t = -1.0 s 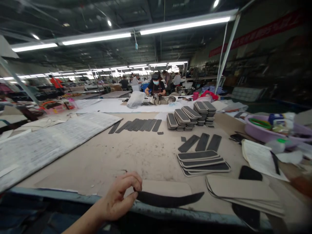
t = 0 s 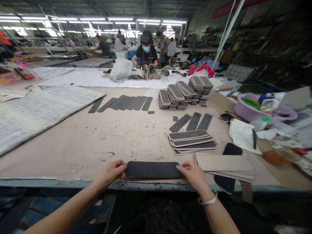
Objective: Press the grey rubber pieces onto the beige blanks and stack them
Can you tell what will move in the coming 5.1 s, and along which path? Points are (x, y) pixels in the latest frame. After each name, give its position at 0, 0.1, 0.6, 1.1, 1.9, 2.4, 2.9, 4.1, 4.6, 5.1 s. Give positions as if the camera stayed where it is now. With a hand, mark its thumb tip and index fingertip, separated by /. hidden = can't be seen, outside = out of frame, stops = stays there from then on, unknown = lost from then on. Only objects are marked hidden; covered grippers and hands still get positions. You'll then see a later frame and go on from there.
grey rubber piece: (153, 170) (154, 169) (155, 171) (155, 170) (154, 169) (155, 170) (153, 170) (153, 170) (161, 168) (151, 168)
single beige blank: (153, 179) (153, 179) (153, 179) (153, 179) (153, 179) (153, 179) (154, 168) (179, 181) (187, 177) (162, 172)
right hand: (178, 166)/(181, 168) (178, 165)/(181, 169) (176, 166)/(180, 170) (177, 165)/(180, 170) (177, 165)/(180, 169) (177, 166)/(180, 169) (176, 165)/(179, 169) (167, 178)/(171, 161) (170, 179)/(174, 161) (157, 186)/(160, 165)

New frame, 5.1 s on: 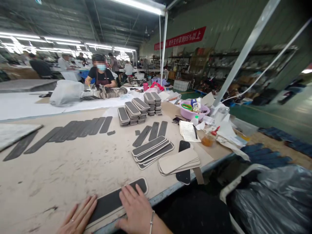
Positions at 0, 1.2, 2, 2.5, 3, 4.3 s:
grey rubber piece: (115, 200) (135, 185) (150, 148) (151, 149) (158, 151) (164, 157)
single beige blank: (116, 201) (137, 187) (151, 149) (152, 150) (159, 152) (164, 157)
stack of rubber-faced blanks: (154, 153) (154, 153) (154, 153) (158, 154) (160, 157) (161, 158)
left hand: (90, 231)/(97, 204) (120, 184)/(116, 189) (143, 151)/(142, 148) (143, 152)/(144, 147) (153, 155)/(153, 150) (152, 137)/(159, 142)
right hand: (120, 220)/(123, 190) (163, 166)/(160, 166) (170, 178)/(167, 173) (153, 157)/(153, 154) unknown

